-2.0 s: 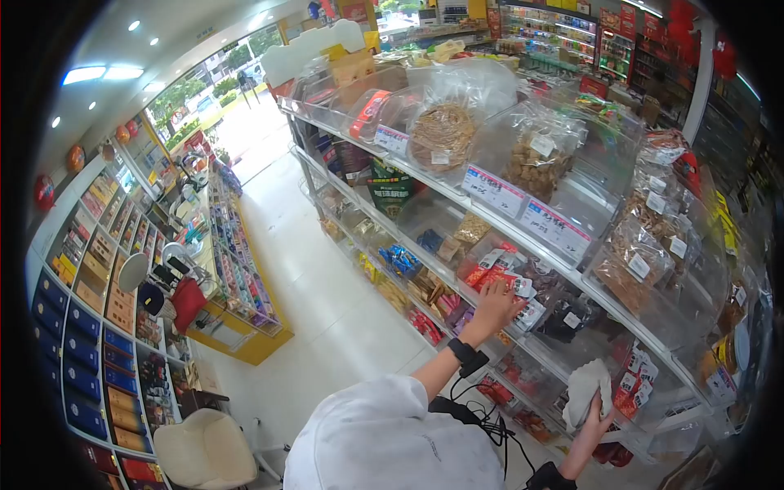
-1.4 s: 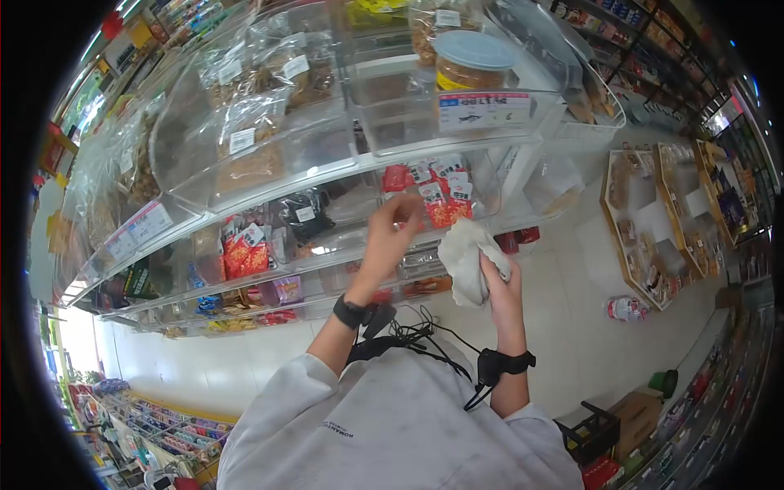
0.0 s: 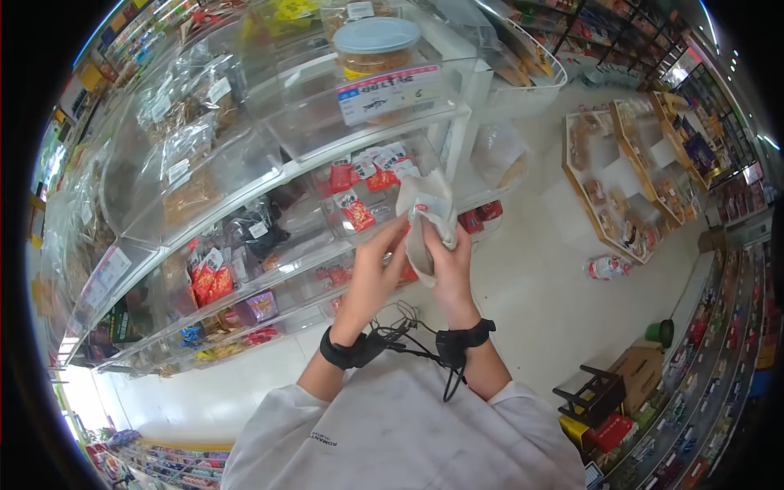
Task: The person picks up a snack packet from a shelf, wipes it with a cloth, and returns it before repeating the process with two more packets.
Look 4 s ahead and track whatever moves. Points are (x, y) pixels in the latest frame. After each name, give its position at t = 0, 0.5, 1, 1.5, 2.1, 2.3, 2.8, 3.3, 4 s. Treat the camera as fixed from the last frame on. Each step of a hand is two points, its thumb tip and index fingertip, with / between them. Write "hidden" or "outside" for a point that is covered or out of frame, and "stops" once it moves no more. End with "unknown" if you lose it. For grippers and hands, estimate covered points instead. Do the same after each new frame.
white cloth: (429, 218) (361, 236) (345, 238) (352, 232) (357, 249) (331, 255) (304, 256) (322, 280) (288, 293)
red and white snack packet: (416, 222) (353, 247) (336, 277) (334, 269) (330, 247) (316, 251) (284, 256) (293, 257) (267, 279)
left hand: (407, 240)/(407, 213) (343, 276)/(336, 234) (329, 288)/(315, 240) (326, 274)/(292, 227) (325, 273)/(306, 236) (303, 264)/(320, 258) (275, 254)/(304, 257) (278, 258)/(296, 274) (249, 267)/(281, 272)
right hand: (430, 221)/(423, 212) (353, 238)/(356, 221) (347, 238)/(347, 223) (363, 234)/(350, 227) (349, 253)/(347, 232) (340, 273)/(329, 244) (312, 286)/(302, 249) (316, 276)/(319, 260) (301, 303)/(283, 280)

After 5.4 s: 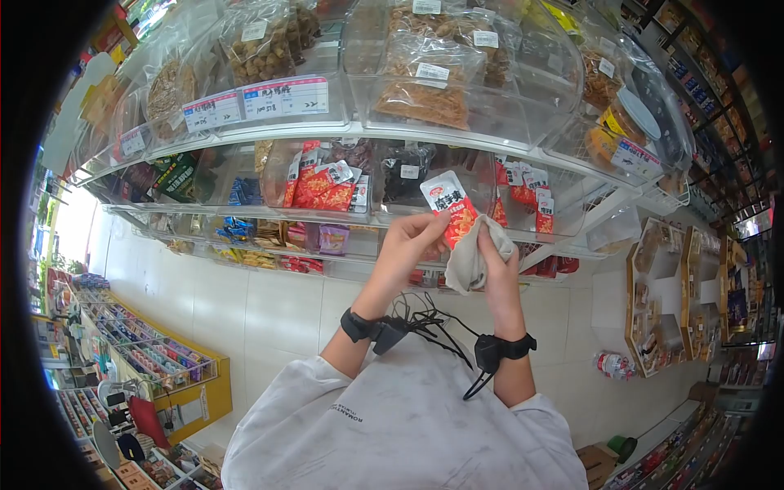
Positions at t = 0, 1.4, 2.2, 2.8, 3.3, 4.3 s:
white cloth: (475, 255) (491, 241) (524, 245) (577, 271) (596, 283) (576, 257)
red and white snack packet: (451, 209) (462, 218) (324, 181) hidden hidden hidden
red and white snack packet: (506, 172) (506, 172) (506, 172) (506, 172) (503, 180) (562, 262)
left hand: (445, 217)/(451, 230) (452, 221)/(461, 233) (331, 176)/(315, 173) (542, 214)/(545, 204) (519, 201)/(510, 174) (557, 272)/(561, 252)
right hand: (482, 229)/(470, 226) (484, 241)/(485, 233) (525, 241)/(526, 231) (586, 269)/(581, 260) (603, 278)/(598, 270) (577, 247)/(571, 239)

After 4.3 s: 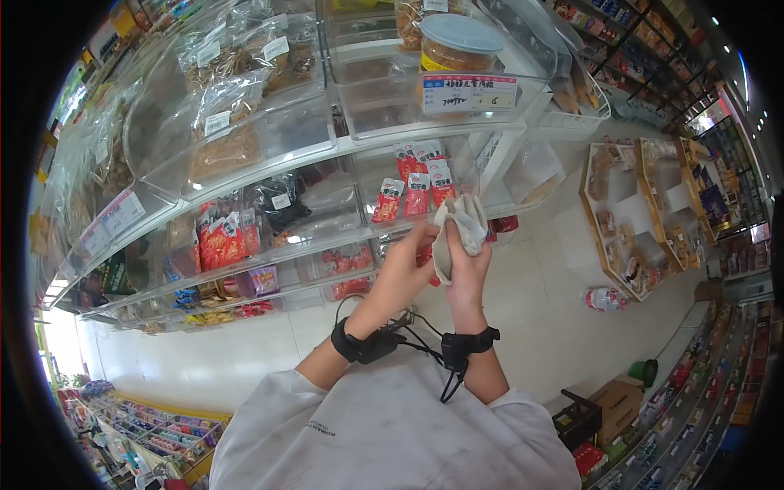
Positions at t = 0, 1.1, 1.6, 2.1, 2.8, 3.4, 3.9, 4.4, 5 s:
white cloth: (461, 233) (433, 247) (436, 227) (418, 254) (385, 274) (375, 283) (398, 257) (384, 264) (386, 255)
red and white snack packet: (431, 249) (385, 249) (402, 247) (398, 242) (377, 235) (356, 229) (360, 229) (341, 227) (340, 251)
left hand: (441, 257)/(440, 233) (383, 259)/(375, 244) (391, 270)/(393, 272) (368, 256)/(372, 264) (366, 238)/(370, 237) (337, 222)/(346, 218) (348, 233)/(353, 219) (326, 227)/(332, 217) (327, 238)/(335, 247)
right hand: (454, 222)/(451, 213) (441, 232)/(435, 214) (425, 221)/(423, 214) (404, 239)/(401, 237) (373, 262)/(376, 248) (363, 269)/(366, 257) (395, 239)/(389, 237) (382, 249)/(385, 244) (385, 244)/(383, 242)

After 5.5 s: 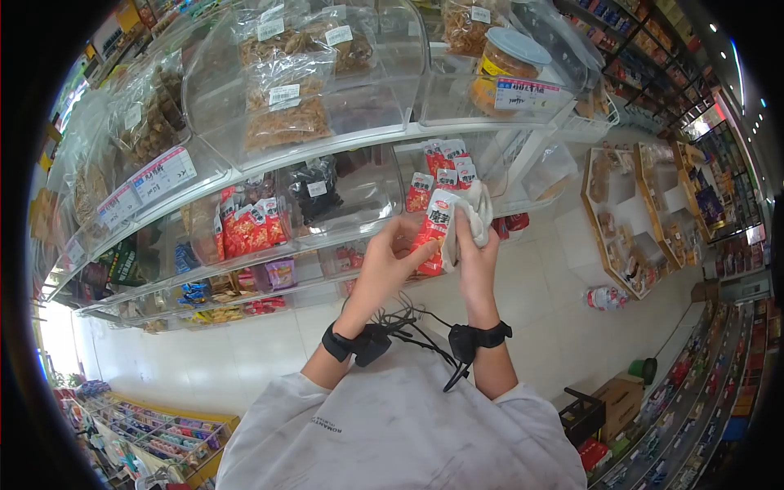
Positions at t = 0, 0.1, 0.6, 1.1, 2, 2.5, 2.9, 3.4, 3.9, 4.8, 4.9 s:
white cloth: (469, 220) (455, 224) (502, 223) (496, 232) (533, 241) (533, 237) (512, 235) (501, 229) (494, 219) (473, 230) (475, 231)
red and white snack packet: (435, 230) (438, 233) (333, 212) (222, 229) hidden hidden hidden hidden hidden hidden hidden
red and white snack packet: (419, 192) (419, 192) (419, 192) (419, 192) (419, 188) (423, 186) (467, 180) (483, 246) (472, 255) (464, 221) (461, 226)
left hand: (434, 244)/(426, 231) (431, 252)/(425, 241) (325, 227)/(319, 221) (222, 232)/(213, 231) (435, 190)/(419, 180) (431, 199)/(422, 188) (463, 189)/(463, 179) (480, 256)/(477, 246) (465, 262)/(464, 251) (452, 244)/(453, 249) (452, 251)/(449, 259)
right hand: (458, 213)/(453, 207) (445, 217)/(443, 209) (508, 209)/(511, 198) (503, 222)/(503, 214) (539, 232)/(537, 224) (538, 229)/(531, 222) (531, 229)/(522, 221) (510, 216)/(500, 209) (487, 209)/(488, 202) (471, 218)/(465, 214) (469, 216)/(463, 217)

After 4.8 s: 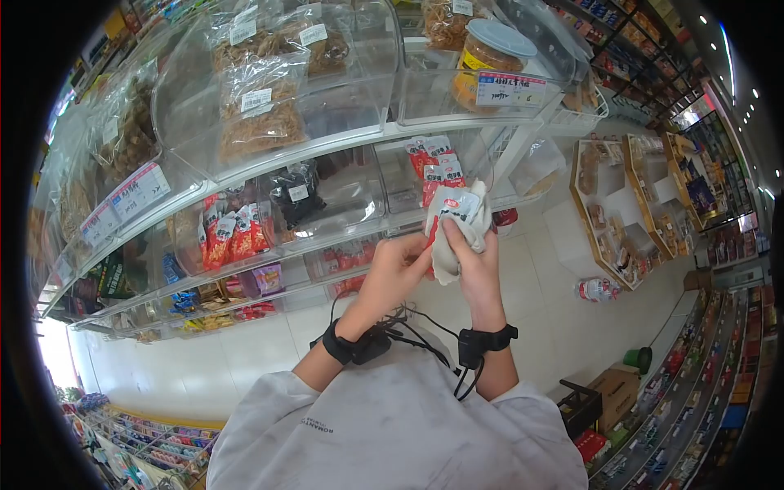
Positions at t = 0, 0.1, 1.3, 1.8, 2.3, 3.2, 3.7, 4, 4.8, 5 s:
white cloth: (457, 233) (460, 234) (412, 270) (427, 250) (421, 254) (419, 237) (430, 231) (431, 235) (517, 233) (534, 241)
red and white snack packet: (448, 223) (445, 227) (388, 232) (398, 241) (389, 226) (393, 277) (299, 240) (204, 235) hidden hidden
left hand: (436, 248)/(437, 253) (437, 255)/(434, 262) (362, 195)/(368, 205) (381, 210)/(384, 227) (363, 207)/(366, 203) (407, 273)/(410, 288) (290, 248)/(304, 238) (204, 241)/(195, 231) (436, 187)/(436, 180) (451, 183)/(439, 176)
right hand: (455, 220)/(449, 216) (453, 219)/(447, 219) (393, 264)/(396, 251) (410, 242)/(409, 240) (404, 252)/(412, 239) (402, 239)/(407, 232) (418, 217)/(421, 213) (425, 221)/(427, 219) (536, 223)/(517, 217) (555, 234)/(540, 226)

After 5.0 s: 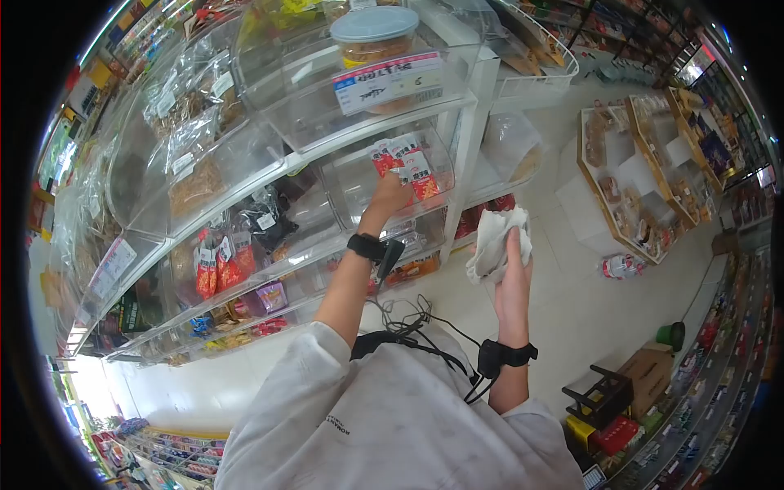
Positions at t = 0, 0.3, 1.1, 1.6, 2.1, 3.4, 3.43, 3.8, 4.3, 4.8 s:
white cloth: (496, 241) (511, 243) (461, 226) (397, 234) (418, 236) (323, 277) (323, 273) (283, 291) (288, 284) (310, 274)
red and white snack packet: (402, 181) (398, 187) (433, 240) (386, 261) (384, 253) (293, 267) (294, 261) (255, 270) (262, 269) (218, 258)
left hand: (413, 185)/(403, 179) (417, 196)/(405, 181) (429, 264)/(431, 258) (376, 286)/(373, 279) (371, 301)/(372, 302) (258, 266)/(266, 250) (258, 266)/(269, 251) (232, 262)/(260, 268) (242, 275)/(254, 278) (204, 262)/(216, 269)
right hand: (518, 230)/(504, 222) (530, 233)/(515, 228) (455, 213)/(448, 205) (376, 227)/(383, 213) (395, 227)/(405, 208) (306, 280)/(317, 265) (309, 278)/(318, 260) (278, 292)/(271, 258) (267, 285)/(282, 272) (296, 262)/(309, 257)

